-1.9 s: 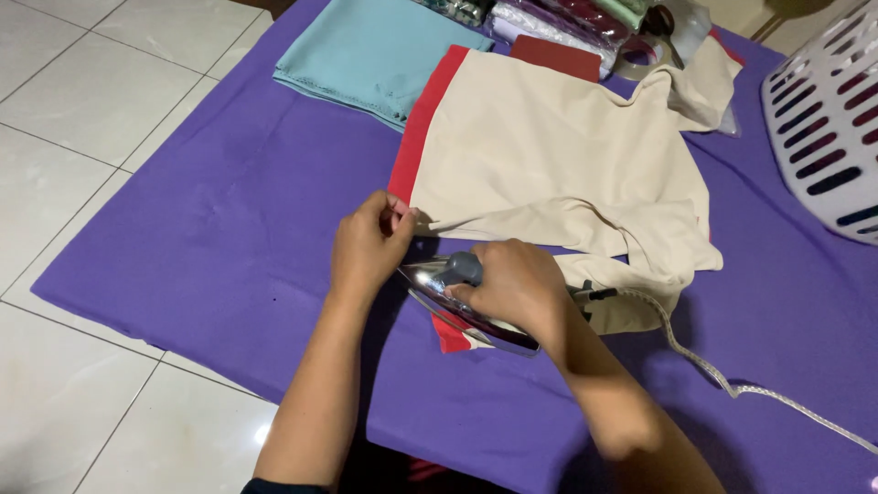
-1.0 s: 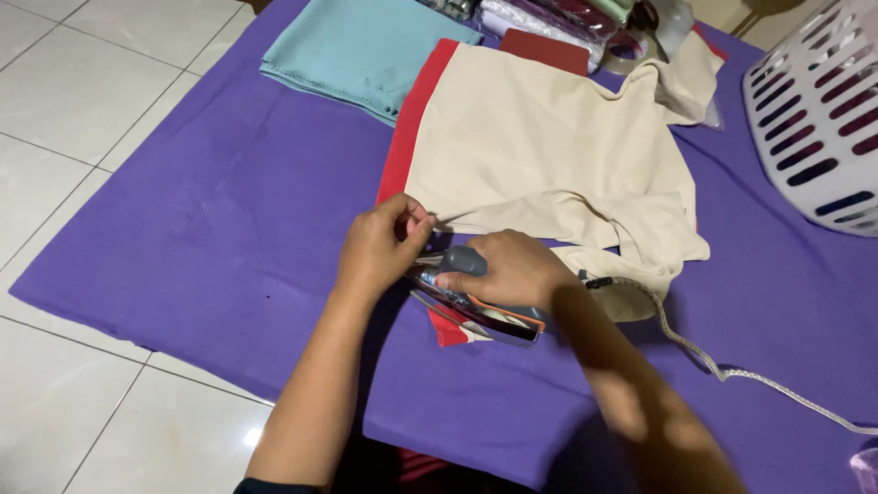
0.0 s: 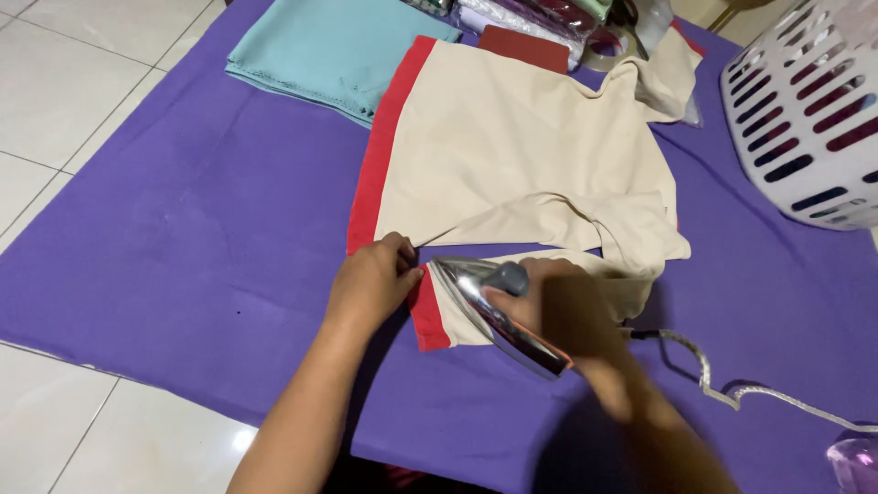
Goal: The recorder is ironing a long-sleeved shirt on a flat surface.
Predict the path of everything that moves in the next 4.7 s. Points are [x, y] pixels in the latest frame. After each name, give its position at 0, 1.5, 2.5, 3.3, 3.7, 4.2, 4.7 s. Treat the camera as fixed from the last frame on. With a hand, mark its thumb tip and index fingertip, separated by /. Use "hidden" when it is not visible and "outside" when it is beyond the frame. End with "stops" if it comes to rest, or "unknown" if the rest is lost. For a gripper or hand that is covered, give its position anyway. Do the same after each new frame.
steam iron with grey handle: [510, 313] [536, 307] [534, 340] [468, 299] [487, 327] [480, 299] [450, 275]
cream long-sleeved shirt with red trim: [521, 165] [537, 177] [533, 171] [529, 162] [526, 159] [527, 160] [523, 166]
left hand: [418, 274]/[406, 258] [430, 279]/[414, 265] [448, 254]/[436, 236] [393, 216]/[402, 198] [390, 221]/[400, 212] [374, 211]/[385, 196] [343, 198]/[353, 185]
right hand: [486, 297]/[516, 290] [511, 282]/[543, 274] [510, 336]/[542, 334] [439, 296]/[463, 279] [466, 341]/[497, 318] [458, 281]/[493, 269] [423, 254]/[464, 247]

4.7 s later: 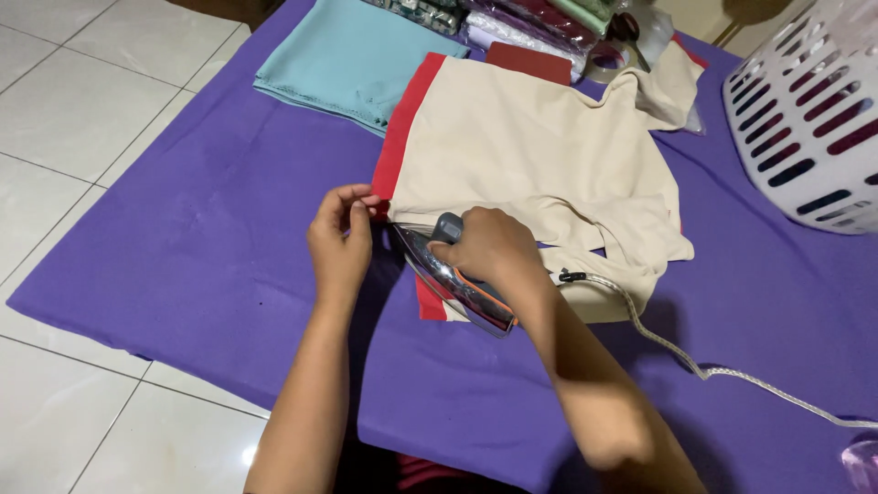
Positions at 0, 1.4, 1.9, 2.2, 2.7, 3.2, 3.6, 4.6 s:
steam iron with grey handle: [460, 274] [482, 323] [494, 319] [478, 290] [453, 271] [448, 269] [444, 267] [450, 298]
left hand: [358, 201]/[368, 189] [366, 207]/[379, 202] [368, 210]/[381, 204] [364, 213]/[377, 205] [366, 215]/[378, 208] [360, 211]/[358, 197] [372, 188]/[366, 172] [361, 198]/[363, 193]
right hand: [433, 254]/[473, 248] [461, 335]/[484, 314] [472, 313]/[502, 289] [453, 275]/[494, 263] [426, 250]/[463, 241] [424, 250]/[459, 242] [417, 248]/[453, 237] [420, 289]/[452, 274]

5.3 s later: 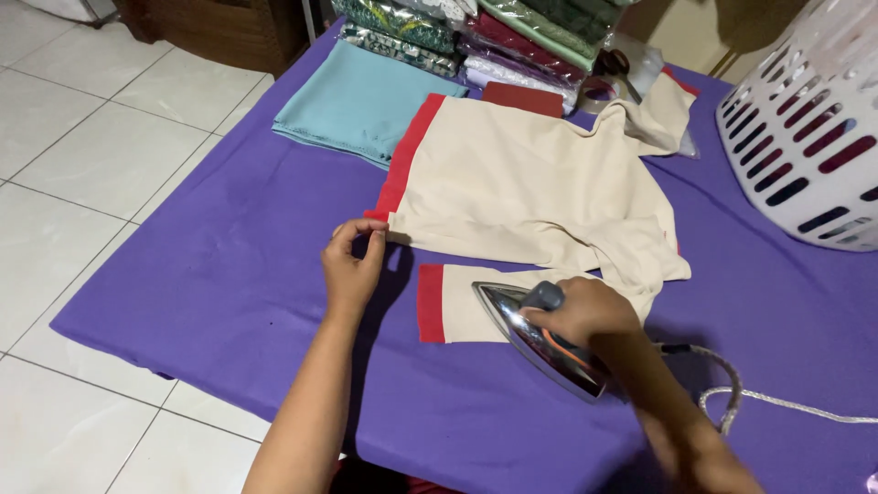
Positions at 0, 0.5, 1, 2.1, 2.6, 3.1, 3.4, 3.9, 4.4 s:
steam iron with grey handle: [549, 333] [515, 325] [449, 282] [449, 282] [448, 282] [448, 281] [448, 282] [450, 282] [464, 298]
left hand: [376, 231]/[379, 226] [403, 241]/[405, 235] [392, 238]/[394, 232] [399, 243]/[401, 239] stops
right hand: [522, 319]/[551, 315] [494, 314]/[515, 301] [416, 261]/[449, 253] [417, 262]/[446, 252] [416, 263]/[447, 252] [415, 263]/[447, 252] [415, 264]/[447, 252] [415, 264]/[447, 253] [438, 292]/[471, 279]

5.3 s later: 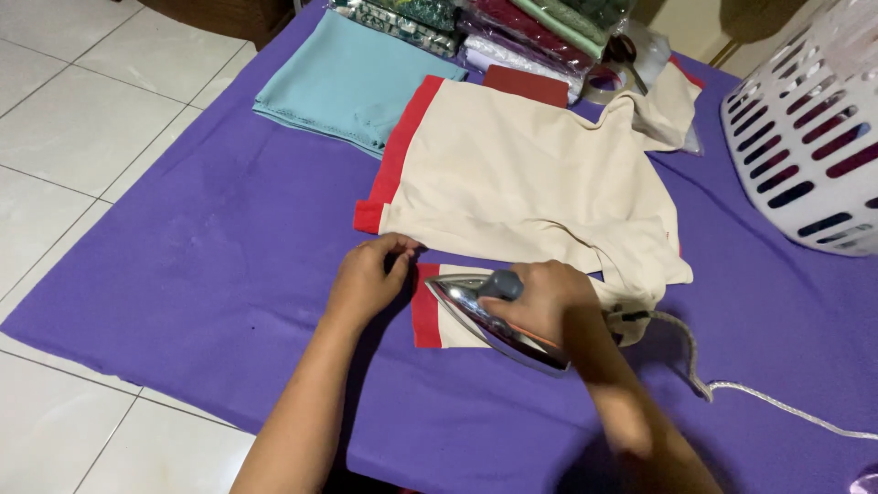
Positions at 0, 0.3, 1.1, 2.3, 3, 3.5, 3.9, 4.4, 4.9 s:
steam iron with grey handle: [505, 318] [456, 290] [507, 334] [459, 315] [466, 317] [487, 318] [459, 308] [486, 316] [479, 300]
cream long-sleeved shirt with red trim: [530, 189] [539, 197] [520, 185] [523, 188] [516, 186] [514, 183] [502, 178] [506, 180] [515, 184]
left hand: [405, 254]/[409, 245] [378, 231]/[383, 225] [364, 228]/[369, 225] [395, 249]/[401, 244] [405, 251]/[409, 247] [416, 257]/[421, 253] [413, 254]/[419, 251] [393, 249]/[401, 244] [378, 246]/[389, 227]
right hand: [482, 307]/[510, 290] [428, 276]/[463, 262] [487, 349]/[507, 324] [420, 308]/[453, 288] [434, 314]/[464, 292] [457, 307]/[490, 293] [422, 297]/[450, 280] [455, 300]/[479, 289] [456, 283]/[488, 272]

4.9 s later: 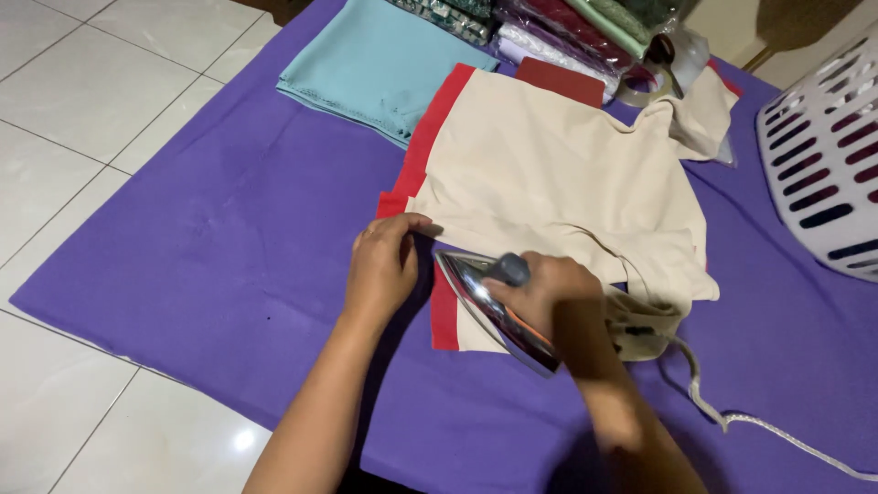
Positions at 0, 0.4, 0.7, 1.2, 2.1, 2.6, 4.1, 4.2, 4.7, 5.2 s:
steam iron with grey handle: [505, 305] [461, 279] [471, 342] [606, 365] [520, 338] [520, 338] [598, 351] [574, 335] [618, 373] [551, 315]
cream long-sleeved shirt with red trim: [557, 189] [565, 197] [566, 196] [571, 199] [578, 201] [583, 202] [575, 196] [577, 197] [580, 195] [580, 203]
left hand: [408, 240]/[421, 223] [382, 235]/[396, 213] [383, 233]/[399, 216] [461, 292]/[464, 267] [448, 254]/[464, 247] [448, 254]/[465, 249] [468, 300]/[475, 274] [463, 291]/[471, 268] [479, 289]/[486, 268] [456, 262]/[463, 243]
right hand: [486, 286]/[518, 278] [435, 264]/[467, 245] [445, 346]/[469, 324] [588, 346]/[612, 361] [612, 292]/[609, 287] [609, 291]/[630, 287] [612, 332]/[619, 326] [586, 308]/[595, 306] [619, 347]/[636, 372] [554, 279]/[567, 280]

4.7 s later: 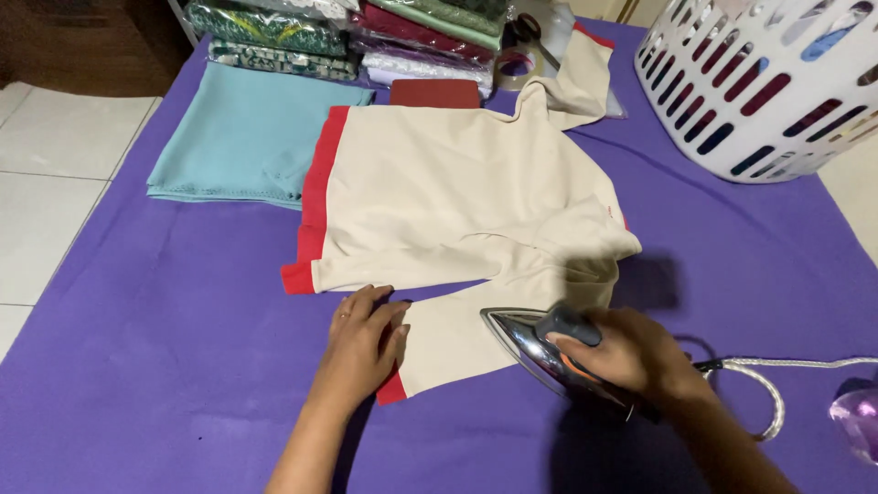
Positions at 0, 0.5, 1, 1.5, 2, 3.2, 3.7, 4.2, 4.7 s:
steam iron with grey handle: [565, 355] [486, 324] [567, 346] [461, 322] [559, 334] [478, 345] [411, 335] [552, 339] [397, 328]
cream long-sleeved shirt with red trim: [464, 204] [469, 210] [470, 203] [473, 200] [477, 202] [468, 202] [468, 208] [472, 205] [483, 219]
left hand: [402, 328]/[402, 305] [372, 310]/[373, 288] [388, 310]/[375, 302] [365, 303]/[348, 279] [388, 317]/[383, 292] [312, 323]/[307, 303] [324, 306]/[331, 283] [386, 325]/[398, 305] [318, 313]/[314, 280]
right hand: [546, 338]/[573, 353] [463, 297]/[482, 289] [560, 340]/[589, 343] [437, 301]/[470, 290] [541, 319]/[562, 307] [450, 333]/[478, 324] [379, 320]/[415, 304] [532, 323]/[553, 318] [365, 323]/[404, 305]

